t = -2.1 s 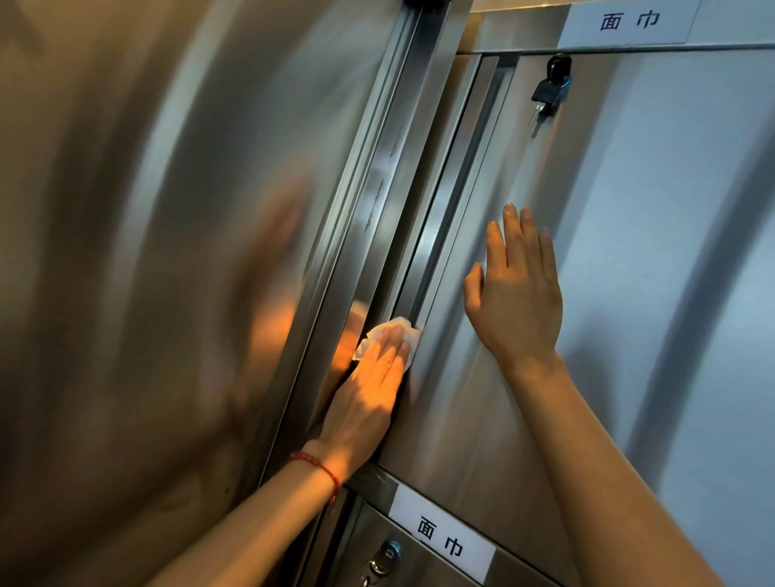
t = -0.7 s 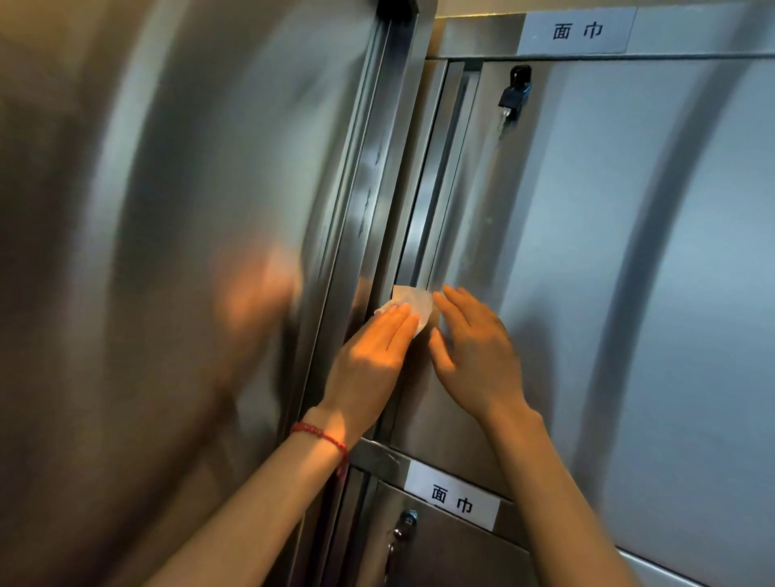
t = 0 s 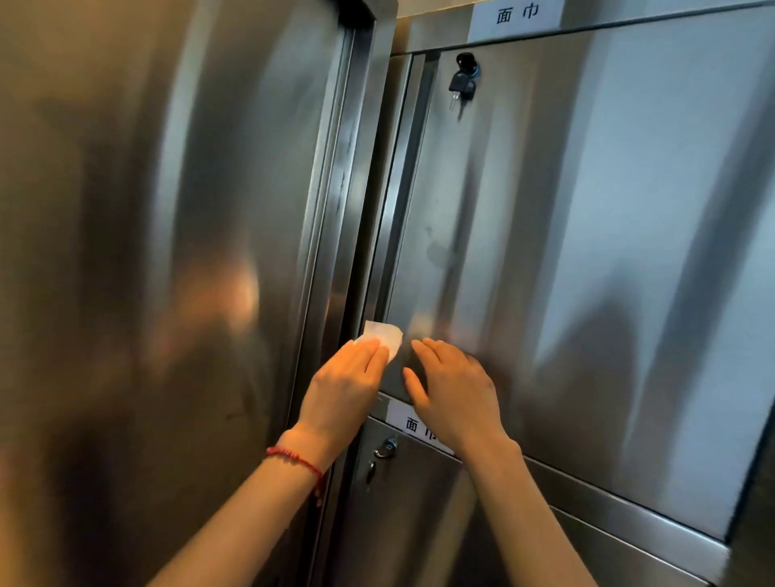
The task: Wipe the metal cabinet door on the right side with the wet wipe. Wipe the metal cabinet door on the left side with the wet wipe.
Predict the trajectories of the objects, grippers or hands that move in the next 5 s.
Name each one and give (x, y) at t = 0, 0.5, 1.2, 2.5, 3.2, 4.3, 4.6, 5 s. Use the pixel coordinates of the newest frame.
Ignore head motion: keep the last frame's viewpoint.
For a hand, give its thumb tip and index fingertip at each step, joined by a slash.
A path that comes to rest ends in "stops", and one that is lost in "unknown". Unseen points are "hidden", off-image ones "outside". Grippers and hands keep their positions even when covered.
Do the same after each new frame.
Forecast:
white wet wipe: (381, 338) (345, 403) (93, 534) hidden hidden hidden hidden hidden
left hand: (367, 385)/(382, 356) (334, 472)/(351, 433) outside unknown
right hand: (404, 365)/(411, 331) (358, 446)/(367, 404) outside/(168, 509) unknown

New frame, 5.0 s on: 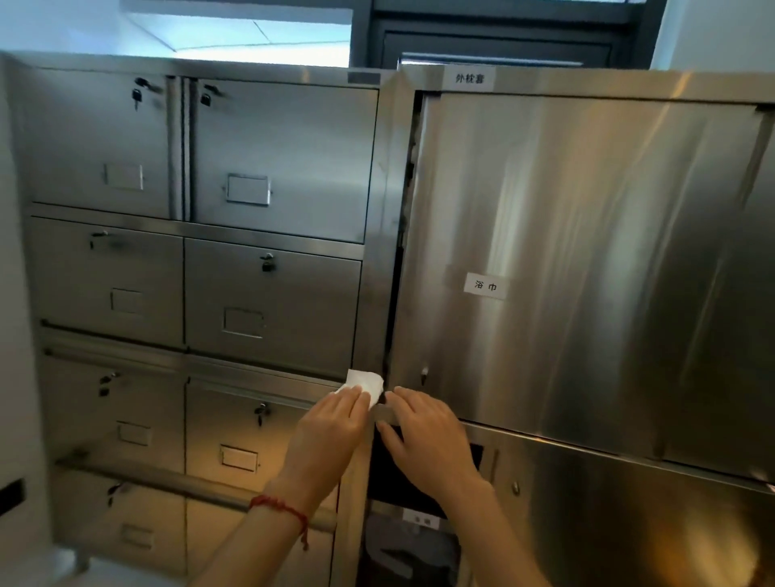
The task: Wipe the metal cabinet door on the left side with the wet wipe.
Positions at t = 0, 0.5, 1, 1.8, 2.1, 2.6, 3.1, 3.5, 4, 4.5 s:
white wet wipe: (363, 386) (238, 352) (194, 324) (145, 305) (117, 295) (106, 286) (131, 280) (145, 272) (152, 247) (154, 225)
left hand: (354, 463)/(364, 412) (225, 421)/(238, 373) (189, 384)/(197, 344) (139, 351)/(146, 318) (107, 339)/(116, 308) (101, 324)/(110, 298) (123, 304)/(125, 285) (139, 291)/(138, 276) (144, 251)/(146, 245) (143, 226)/(147, 219)
right hand: (375, 419)/(380, 387) (243, 373)/(250, 348) (205, 339)/(206, 319) (151, 314)/(154, 296) (123, 317)/(122, 293) (108, 311)/(105, 292) (133, 295)/(129, 280) (146, 289)/(142, 273) (152, 254)/(152, 245) (160, 229)/(158, 222)

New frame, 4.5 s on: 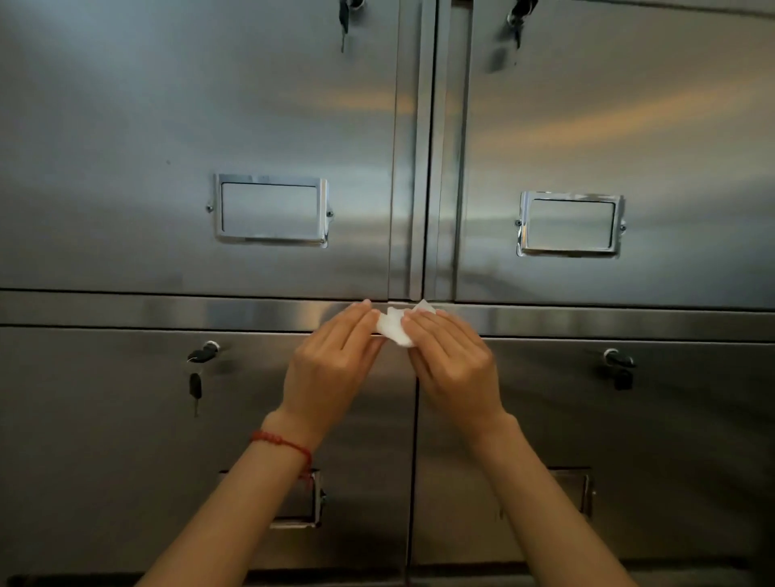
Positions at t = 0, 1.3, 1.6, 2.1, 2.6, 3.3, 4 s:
white wet wipe: (401, 323) (442, 161) (449, 127) (441, 119) (437, 120) (440, 108) (441, 104)
left hand: (380, 331)/(371, 310) (412, 198)/(404, 162) (413, 173)/(403, 144) (412, 156)/(399, 119) (409, 159)/(395, 123) (409, 161)/(395, 123) (401, 153)/(382, 110)
right hand: (410, 330)/(408, 315) (452, 174)/(459, 150) (453, 143)/(464, 117) (440, 148)/(444, 119) (438, 148)/(442, 124) (445, 154)/(444, 113) (446, 154)/(444, 113)

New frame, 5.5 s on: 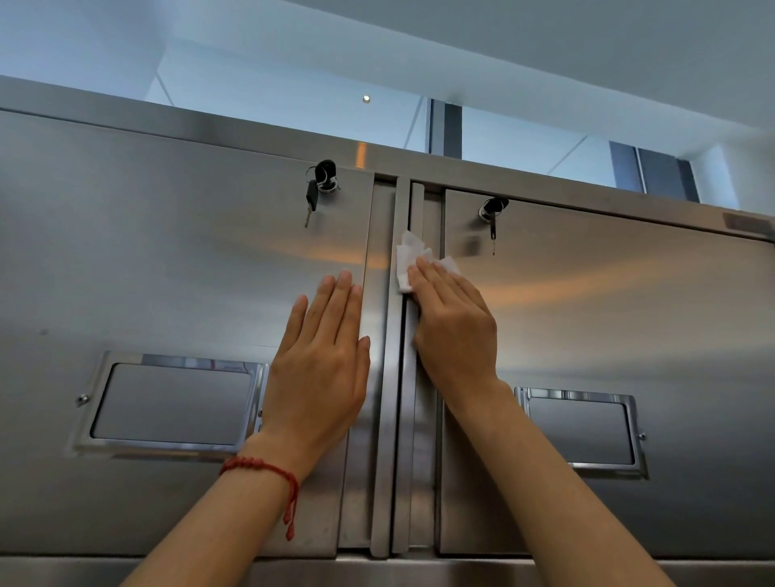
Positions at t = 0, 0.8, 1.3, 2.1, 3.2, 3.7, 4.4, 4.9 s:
white wet wipe: (418, 261) (419, 253) (418, 253) (419, 246) (421, 231) (421, 217) (420, 210) (422, 201)
right hand: (425, 307)/(420, 270) (426, 291)/(421, 257) (424, 295)/(422, 259) (426, 282)/(423, 251) (430, 270)/(423, 238) (429, 252)/(421, 223) (433, 244)/(422, 214) (436, 228)/(421, 194)

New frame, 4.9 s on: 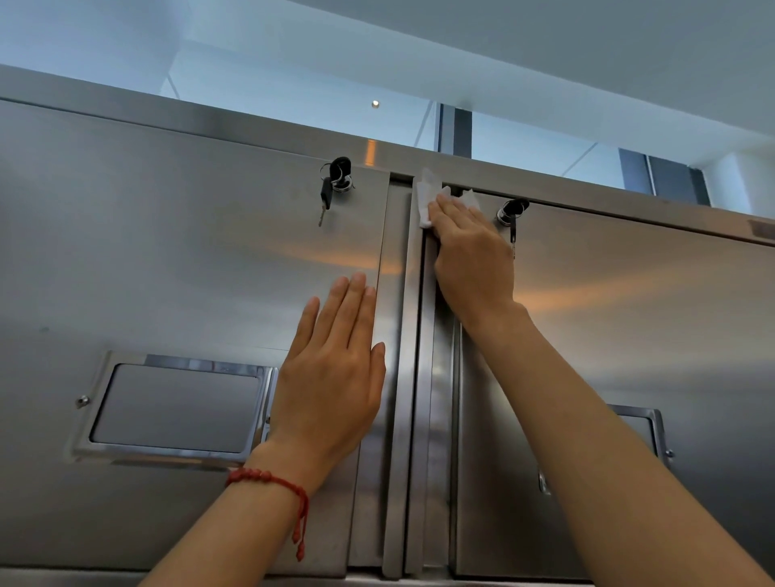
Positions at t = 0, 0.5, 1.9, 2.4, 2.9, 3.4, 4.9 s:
white wet wipe: (438, 201) (438, 208) (437, 246) (436, 255) (436, 261) (435, 277) (433, 305)
right hand: (453, 229)/(438, 194) (448, 235)/(438, 200) (444, 285)/(438, 252) (440, 297)/(439, 261) (438, 304)/(437, 267) (435, 325)/(436, 284) (435, 354)/(435, 313)

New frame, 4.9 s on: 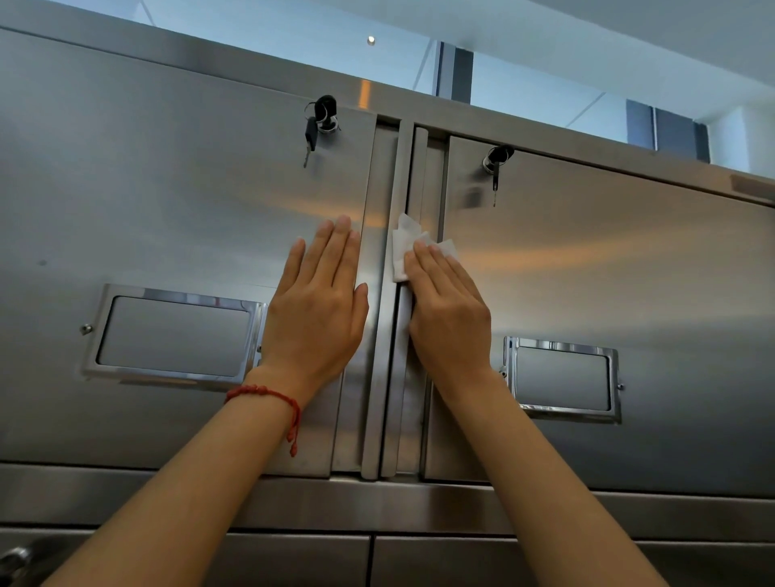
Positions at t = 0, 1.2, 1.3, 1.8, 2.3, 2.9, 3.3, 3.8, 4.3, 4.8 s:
white wet wipe: (415, 251) (411, 280) (410, 291) (410, 298) (409, 310) (409, 319) (407, 325) (406, 348) (405, 350) (403, 361)
right hand: (416, 297)/(416, 258) (417, 321)/(414, 287) (418, 324)/(413, 294) (420, 336)/(413, 302) (418, 353)/(412, 317) (416, 360)/(409, 324) (408, 369)/(407, 331) (403, 394)/(402, 355) (403, 395)/(403, 358) (402, 399)/(403, 366)

